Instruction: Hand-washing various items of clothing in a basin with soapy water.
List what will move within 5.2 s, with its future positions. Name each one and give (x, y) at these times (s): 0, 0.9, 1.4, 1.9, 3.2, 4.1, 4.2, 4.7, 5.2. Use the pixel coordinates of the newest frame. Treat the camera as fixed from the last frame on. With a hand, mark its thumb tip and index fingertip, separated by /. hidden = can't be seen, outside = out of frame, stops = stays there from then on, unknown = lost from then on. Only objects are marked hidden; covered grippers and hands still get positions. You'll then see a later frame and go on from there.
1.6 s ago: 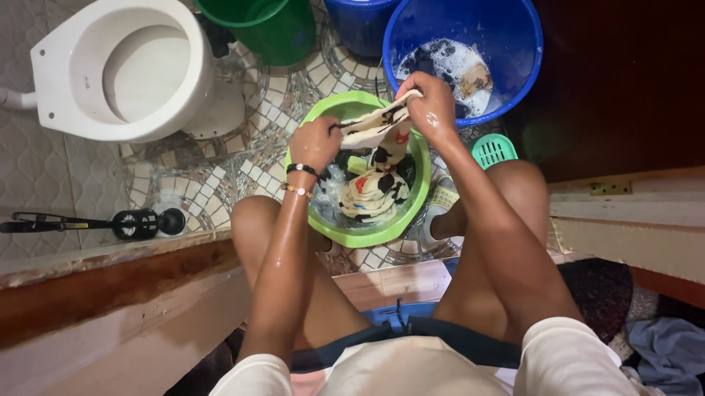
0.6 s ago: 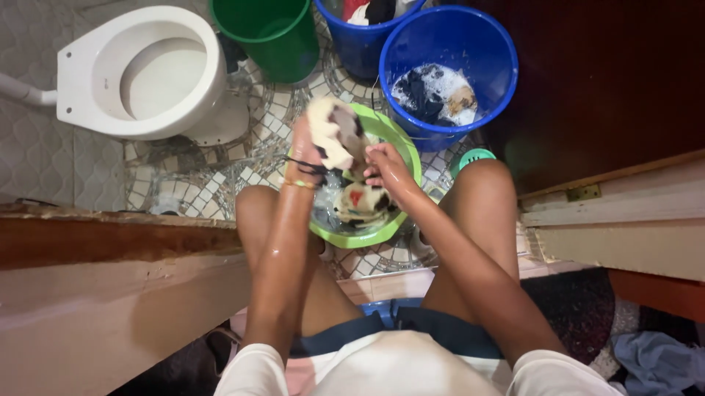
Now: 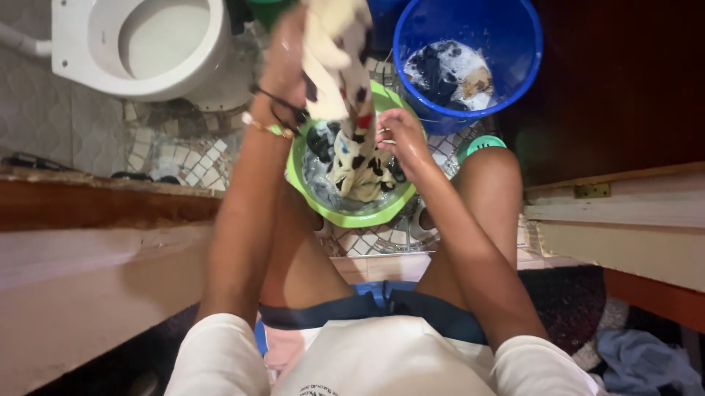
cream garment with black and red patches: (344, 105) (354, 140) (342, 120) (354, 144) (333, 122) (358, 153) (355, 148) (344, 133) (339, 119)
left hand: (308, 2)/(344, 9) (352, 130)/(365, 136) (334, 81)/(337, 94) (337, 90)/(345, 92) (326, 90)/(337, 93) (369, 141)/(369, 130) (380, 148)/(381, 137) (338, 102)/(355, 111) (335, 106)/(341, 106)
right hand: (387, 121)/(384, 120) (362, 113)/(370, 90) (315, 131)/(323, 126) (352, 79)/(358, 101) (311, 138)/(321, 133) (338, 122)/(361, 110) (356, 129)/(372, 109) (337, 138)/(325, 113) (330, 114)/(333, 124)

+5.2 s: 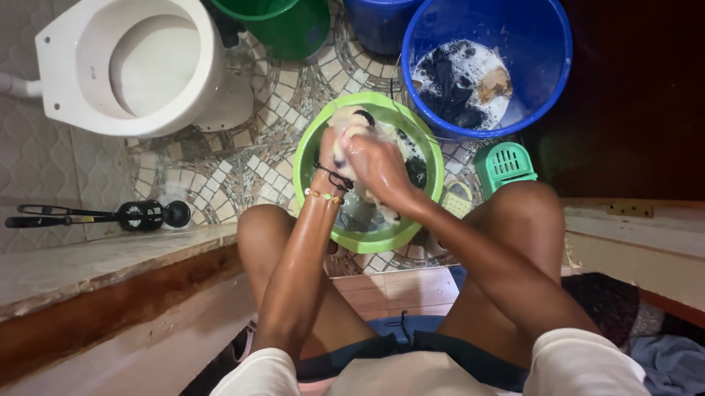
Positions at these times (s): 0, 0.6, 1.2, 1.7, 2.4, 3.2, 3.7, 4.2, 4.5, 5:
cream garment with black and red patches: (355, 143) (381, 151) (350, 148) (358, 149) (385, 139) (365, 143) (361, 153) (356, 146) (357, 164) (345, 154)
left hand: (347, 124)/(355, 124) (378, 148)/(390, 143) (346, 130)/(359, 129) (330, 125)/(357, 123) (377, 160)/(365, 175) (358, 130)/(365, 124) (346, 136)/(352, 123) (341, 158)/(373, 175) (340, 137)/(368, 134) (328, 130)/(338, 124)
right hand: (346, 145)/(350, 153) (381, 114)/(378, 102) (325, 187)/(333, 171) (380, 95)/(374, 110) (384, 107)/(380, 95) (370, 140)/(357, 122) (330, 144)/(335, 95) (331, 123)/(349, 101) (327, 215)/(324, 196) (353, 124)/(348, 137)

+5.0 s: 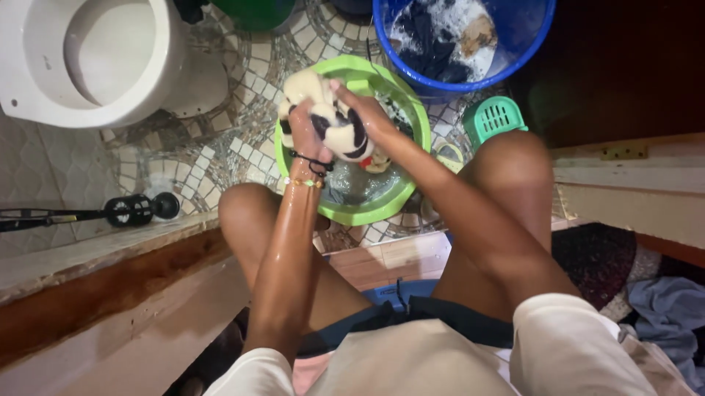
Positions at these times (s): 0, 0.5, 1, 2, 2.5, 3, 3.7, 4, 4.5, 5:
cream garment with black and red patches: (331, 121) (352, 125) (344, 111) (346, 112) (351, 103) (348, 125) (362, 101) (339, 102) (337, 120) (342, 98)
left hand: (310, 98)/(320, 91) (358, 136)/(361, 131) (291, 71)/(335, 67) (351, 113)/(351, 91) (323, 70)/(346, 63) (343, 93)/(351, 88) (347, 82)/(365, 75) (321, 50)/(349, 48) (326, 80)/(337, 78) (298, 65)/(297, 44)
right hand: (333, 86)/(331, 103) (331, 90)/(327, 98) (317, 97)/(328, 46) (343, 67)/(337, 75) (346, 79)/(348, 47) (313, 127)/(329, 112) (355, 65)/(350, 35) (317, 89)/(326, 78) (322, 81)/(328, 82) (348, 46)/(323, 50)

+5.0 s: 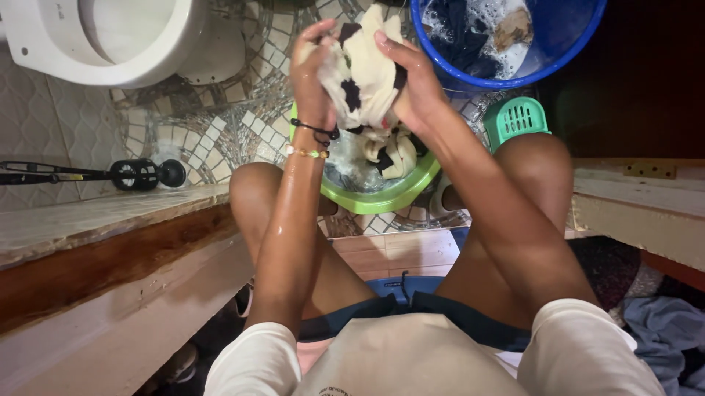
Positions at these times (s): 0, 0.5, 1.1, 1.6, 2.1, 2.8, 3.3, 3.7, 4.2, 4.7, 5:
cream garment with black and red patches: (368, 86) (376, 90) (380, 99) (380, 137) (363, 154) (353, 163) (367, 165) (367, 147) (364, 148) (388, 149) (400, 119)
light green soap bar: hidden hidden hidden (368, 82) (368, 82) (362, 104) (383, 135) (363, 116) (321, 99) (394, 64) (518, 58)
left hand: (326, 46)/(328, 23) (373, 48)/(350, 29) (350, 59)/(365, 56) (378, 111)/(376, 111) (375, 146)/(367, 142) (371, 146)/(365, 138) (369, 145)/(370, 139) (359, 124)/(365, 122) (327, 90)/(351, 79) (371, 68)/(393, 63) (427, 62)/(439, 72)
right hand: (384, 32)/(355, 33) (388, 29)/(371, 35) (391, 37)/(380, 43) (405, 117)/(409, 111) (380, 142)/(388, 131) (353, 119)/(375, 124) (380, 124)/(377, 121) (360, 113)/(359, 112) (307, 103)/(314, 83) (371, 70)/(385, 53) (493, 67)/(491, 43)

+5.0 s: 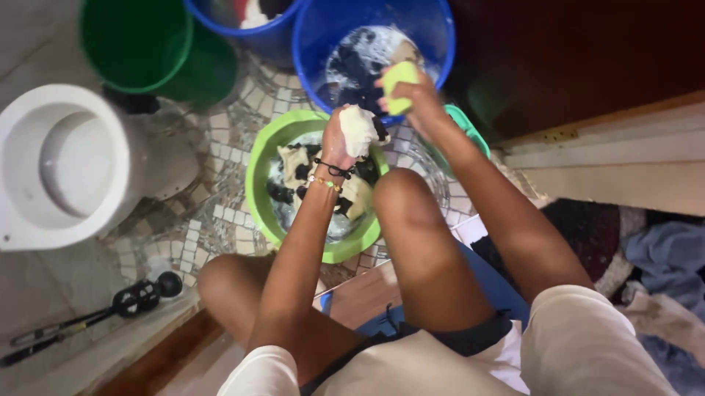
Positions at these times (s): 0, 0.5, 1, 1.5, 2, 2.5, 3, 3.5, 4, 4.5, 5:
cream garment with black and red patches: (342, 160) (368, 157) (373, 149) (329, 167) (295, 183) (291, 182) (303, 190) (295, 161) (307, 181) stops
light green soap bar: (399, 87) (456, 124) (437, 129) stops
left hand: (344, 106)/(357, 110) (425, 113)/(435, 120) (388, 103)/(401, 110) (278, 123)/(308, 118) (232, 148)/(265, 138) (220, 141)/(245, 147) (266, 147)/(272, 152) (229, 123)/(249, 139) (272, 136)/(286, 134) (283, 148)/(288, 146) (279, 149)/(285, 144)
right hand: (392, 94)/(384, 75) (440, 128)/(453, 125) (444, 120)/(445, 123) (329, 65)/(327, 69) (273, 163)/(273, 149) (257, 187)/(256, 191) (258, 157)/(265, 156) (275, 139)/(281, 134) (284, 166)/(278, 139) (295, 170)/(305, 147) (291, 162)/(295, 149)

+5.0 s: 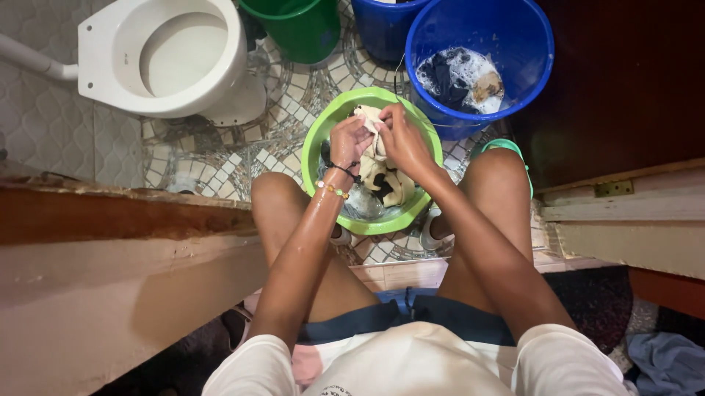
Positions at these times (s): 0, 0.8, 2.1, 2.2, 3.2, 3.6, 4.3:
cream garment with black and red patches: (378, 156) (370, 134) (369, 152) (369, 153) (385, 152) (371, 142) (375, 153)
left hand: (360, 118)/(366, 117) (317, 88)/(325, 93) (327, 115)/(343, 119) (325, 108)/(334, 132) (358, 129)/(360, 141) (362, 112)/(381, 116) (365, 100)/(369, 121)
right hand: (377, 125)/(386, 116) (422, 84)/(416, 84) (369, 125)/(348, 142) (363, 132)/(360, 141) (390, 117)/(393, 108) (347, 158)/(346, 149) (371, 91)/(362, 112)

